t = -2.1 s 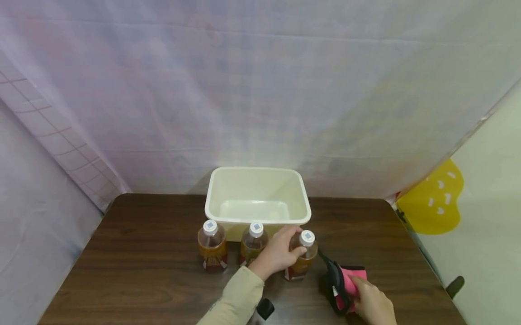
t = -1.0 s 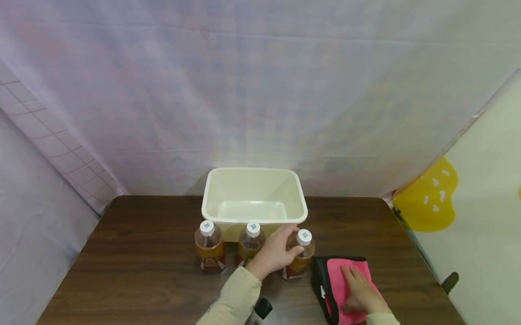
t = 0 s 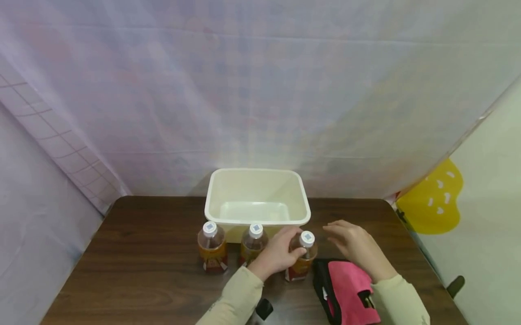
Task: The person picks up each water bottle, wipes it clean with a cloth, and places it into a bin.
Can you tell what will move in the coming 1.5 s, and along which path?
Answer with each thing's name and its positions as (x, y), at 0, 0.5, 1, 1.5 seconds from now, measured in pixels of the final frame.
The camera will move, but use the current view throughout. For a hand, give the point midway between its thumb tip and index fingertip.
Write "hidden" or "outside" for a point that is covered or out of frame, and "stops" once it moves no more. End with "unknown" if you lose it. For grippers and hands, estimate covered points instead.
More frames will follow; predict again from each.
right hand: (332, 231) (310, 221) stops

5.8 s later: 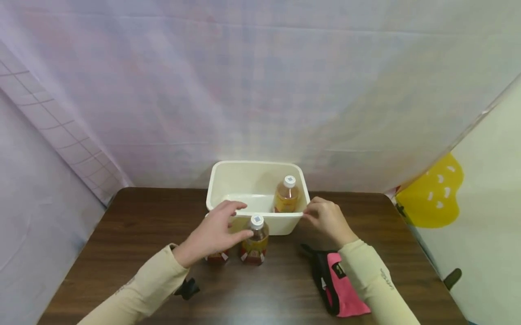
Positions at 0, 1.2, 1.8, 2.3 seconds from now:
left hand: (258, 217) (261, 225) stops
right hand: (309, 213) (308, 213) (308, 214) (337, 236)

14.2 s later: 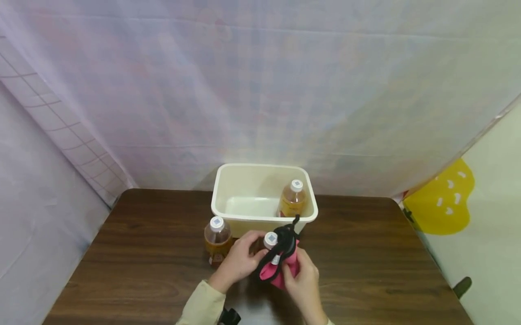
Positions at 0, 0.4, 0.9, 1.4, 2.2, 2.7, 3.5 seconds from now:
pink cloth with black trim: (281, 256) (278, 276) (281, 273) (281, 256) (277, 280) (279, 280) (281, 258)
right hand: (293, 254) (291, 270) (293, 267) (292, 253) (291, 272) (291, 270) (295, 251)

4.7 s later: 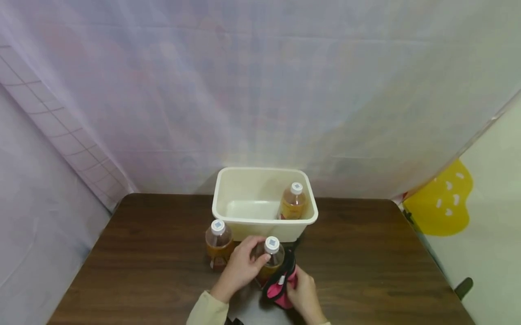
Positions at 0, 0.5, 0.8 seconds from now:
pink cloth with black trim: (282, 283) (284, 263) (281, 260)
right hand: (295, 275) (296, 258) (295, 257)

